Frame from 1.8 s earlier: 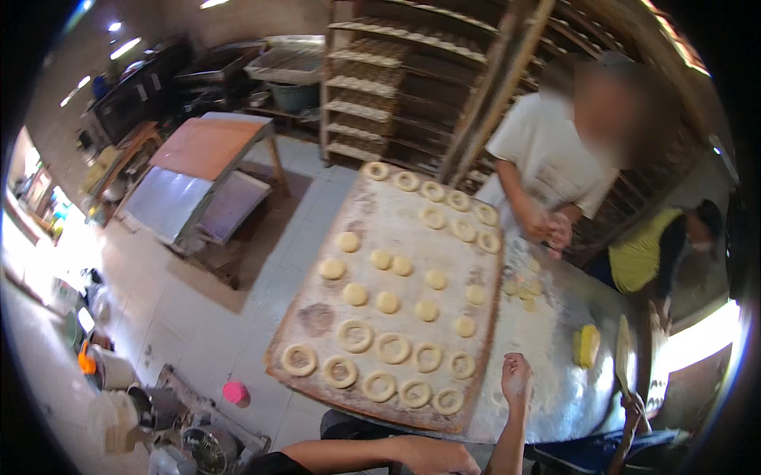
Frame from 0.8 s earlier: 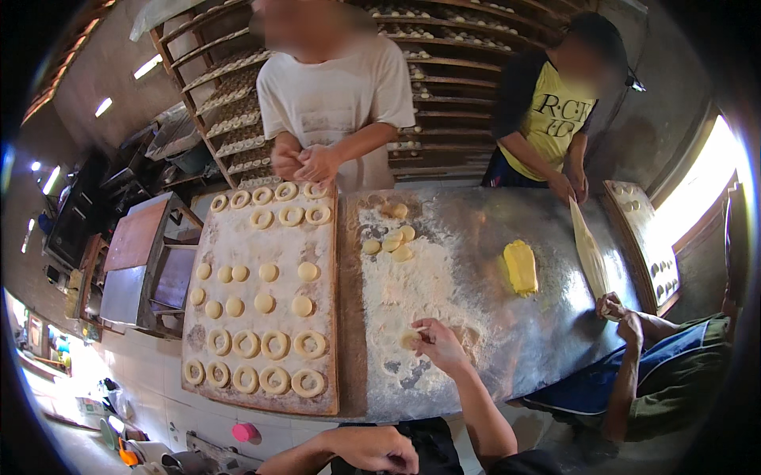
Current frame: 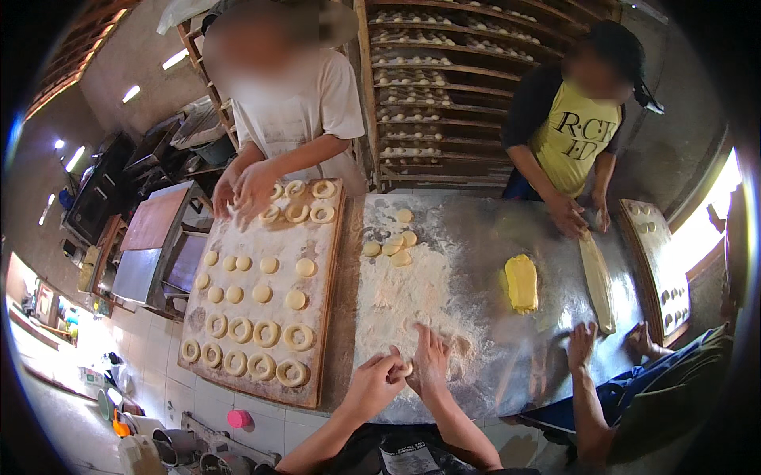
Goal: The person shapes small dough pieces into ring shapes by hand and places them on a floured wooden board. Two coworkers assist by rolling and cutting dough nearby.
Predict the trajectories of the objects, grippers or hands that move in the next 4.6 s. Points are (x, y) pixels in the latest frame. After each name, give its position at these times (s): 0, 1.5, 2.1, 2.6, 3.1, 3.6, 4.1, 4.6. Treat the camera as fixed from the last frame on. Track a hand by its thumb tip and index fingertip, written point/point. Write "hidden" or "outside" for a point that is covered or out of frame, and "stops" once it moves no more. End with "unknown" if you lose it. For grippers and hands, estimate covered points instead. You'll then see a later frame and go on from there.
dough piece shaped into a ring: (402, 369) hidden hidden (196, 321) stops
dough piece shaped into a ring: (202, 280) (202, 280) (202, 280) (202, 280) (201, 277) (385, 335) (410, 333) (397, 334)
dough piece shaped into a ring: (215, 294) (215, 294) (217, 296) (219, 297) (221, 298) (417, 333) hidden hidden
left hand: (398, 375)/(396, 360) (205, 320)/(208, 320) (189, 295)/(186, 292) (209, 327)/(189, 304) (218, 280)/(213, 275) (385, 341)/(389, 331) (409, 341)/(406, 329) (392, 333)/(391, 308)
right hand: (400, 359)/(417, 328) (210, 327)/(204, 312) (186, 290)/(205, 270) (207, 315)/(203, 282) (224, 302)/(229, 287) (419, 333)/(428, 323) (408, 333)/(421, 321) (417, 318)/(407, 298)

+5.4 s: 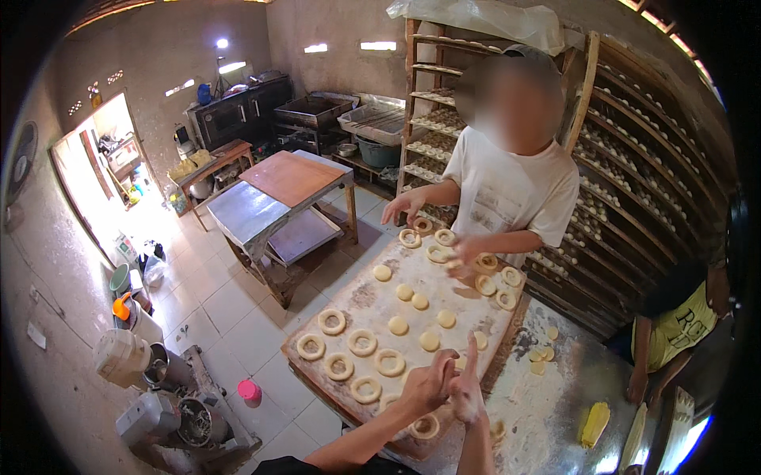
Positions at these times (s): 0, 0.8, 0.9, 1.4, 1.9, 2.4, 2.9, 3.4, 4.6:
dough piece shaped into a ring: (457, 370) (370, 298) (368, 297) (360, 296) (352, 297) stops
dough piece shaped into a ring: (398, 324) hidden hidden hidden (402, 325) (476, 373) (534, 414) (532, 401) (422, 345)
dough piece shaped into a ring: (429, 341) (429, 341) (429, 341) (429, 341) (431, 345) (519, 413) hidden hidden (513, 414)
left hand: (451, 364)/(451, 354) (370, 278)/(370, 270) (372, 271)/(366, 261) (357, 306)/(355, 275) (400, 331)/(398, 320) (469, 381)/(466, 369) (527, 411)/(526, 402) (521, 400)/(534, 383) (414, 327)/(419, 322)
right hand: (471, 369)/(475, 341) (378, 274)/(384, 270) (376, 268)/(390, 270) (359, 299)/(384, 276) (433, 348)/(448, 345) (511, 407)/(517, 402) (530, 416)/(537, 413) (518, 400)/(541, 374) (452, 334)/(439, 309)

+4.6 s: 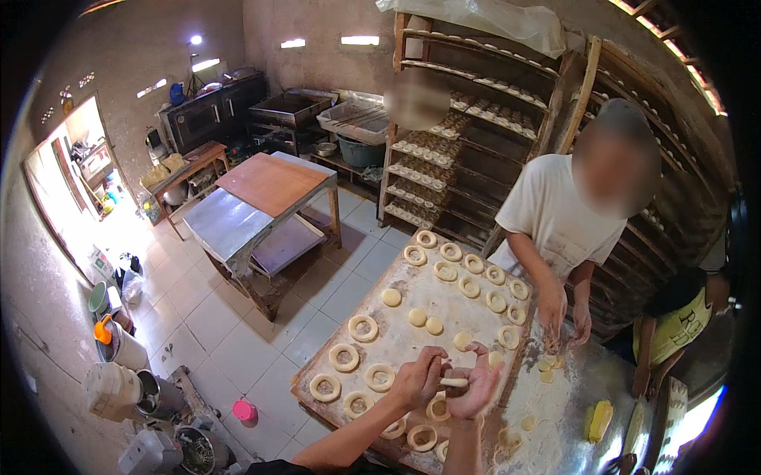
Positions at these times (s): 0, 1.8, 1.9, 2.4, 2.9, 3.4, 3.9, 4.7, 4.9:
dough piece shaped into a ring: (453, 381) (392, 354) (393, 352) stops
dough piece shaped into a ring: hidden (480, 390) (478, 390) (547, 429) (569, 433) (558, 438) (540, 435) (464, 382) (460, 375)
left hand: (439, 360)/(442, 353) (392, 344)/(384, 311) (388, 339)/(382, 309) (506, 416)/(511, 404) (558, 437)/(555, 428) (545, 436)/(553, 414) (530, 418)/(525, 413) (454, 370)/(455, 358) (449, 358)/(448, 353)
right hand: (486, 369)/(462, 338) (477, 390)/(491, 381) (474, 390)/(485, 380) (541, 428)/(545, 425) (556, 437)/(564, 428) (562, 436)/(558, 417) (555, 418)/(539, 395) (480, 371)/(477, 344) (476, 362)/(472, 338)

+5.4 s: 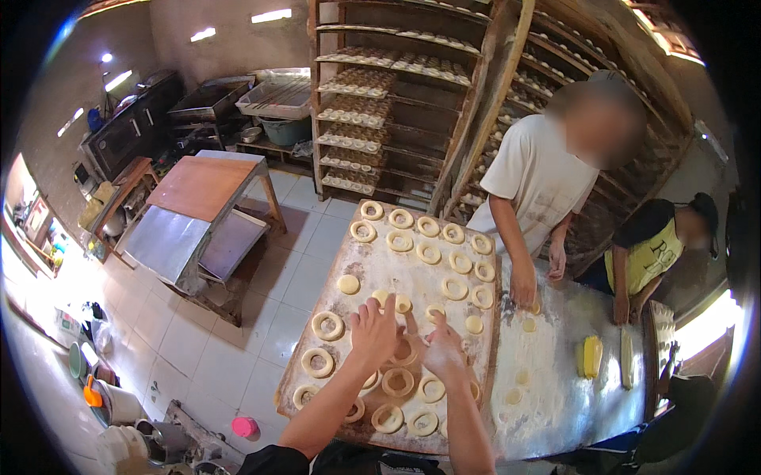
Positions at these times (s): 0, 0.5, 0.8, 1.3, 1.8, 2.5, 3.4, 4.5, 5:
dough piece shaped into a ring: (512, 397) (512, 397) (512, 397) (522, 391) (539, 400) (536, 398) (489, 382) (437, 352) (434, 351)
left hand: (395, 327)/(389, 296) (395, 343)/(392, 306) (396, 342)/(386, 308) (519, 398)/(513, 389) (534, 406)/(532, 397) (530, 400)/(538, 381) (487, 373)/(486, 370) (428, 335)/(421, 307) (427, 349)/(418, 319)
right hand: (415, 339)/(439, 313) (450, 366)/(472, 335) (517, 398)/(525, 388) (525, 396)/(527, 383) (536, 406)/(543, 383) (548, 390)/(538, 371) (502, 376)/(493, 352) (446, 342)/(473, 320) (455, 358)/(476, 330)

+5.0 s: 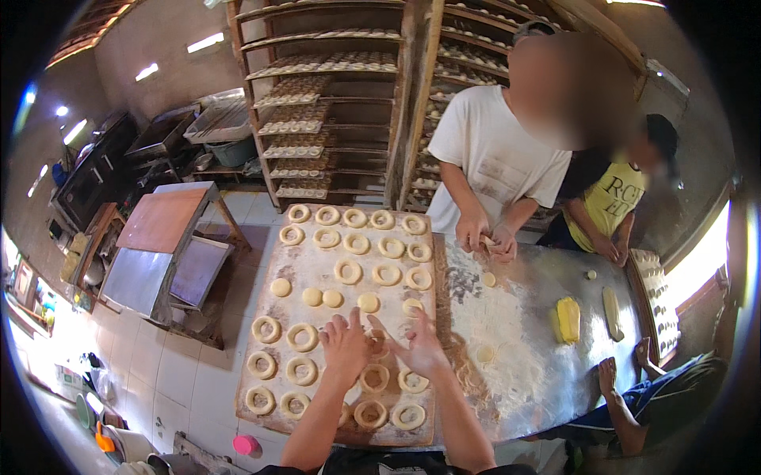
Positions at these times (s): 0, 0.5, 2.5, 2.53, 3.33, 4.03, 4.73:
dough piece shaped into a ring: (485, 354) (471, 351) (450, 366) (450, 363) (417, 341) stops
dough piece shaped into a ring: (369, 303) (369, 303) (369, 303) (369, 303) (369, 303) (415, 305) (517, 347)
dough piece shaped into a ring: (413, 306) (413, 306) (413, 306) (413, 306) (413, 306) (446, 326) hidden
left hand: (369, 340)/(353, 311) (465, 356)/(458, 344) (433, 346)/(428, 340) (430, 344)/(426, 339) (407, 331)/(401, 297) (416, 323)/(410, 307) (508, 354)/(503, 345)
right hand: (400, 345)/(420, 313) (474, 354)/(483, 345) (453, 343)/(445, 321) (454, 339)/(447, 319) (426, 335)/(448, 311) (441, 324)/(450, 313) (506, 354)/(511, 342)

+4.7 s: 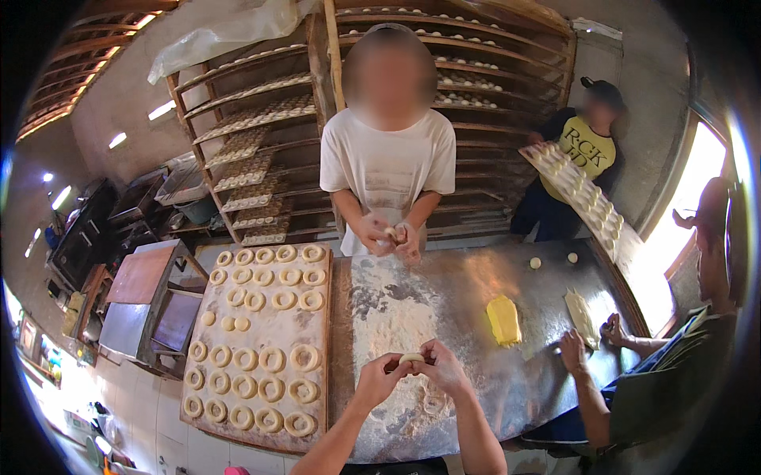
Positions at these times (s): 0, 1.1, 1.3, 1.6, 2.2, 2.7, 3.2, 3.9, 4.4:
dough piece shaped into a ring: (410, 359) (337, 364) (318, 362) (284, 335) (306, 322) (312, 326) stops
dough piece shaped into a ring: hidden hidden hidden (371, 369) (371, 369) (371, 369) (387, 365) (399, 364) (377, 371)
left hand: (409, 366)/(407, 358) (328, 348)/(332, 347) (319, 346)/(319, 339) (307, 336)/(308, 327) (309, 308)/(310, 308) (311, 322)/(296, 298) (336, 351)/(329, 336) (397, 374)/(394, 366) (381, 369)/(371, 348)
right hand: (412, 366)/(420, 354) (365, 331)/(351, 321) (337, 340)/(331, 324) (314, 334)/(323, 311) (329, 304)/(322, 294) (332, 325)/(355, 301) (396, 366)/(405, 359) (402, 373)/(409, 347) (409, 360)/(395, 345)

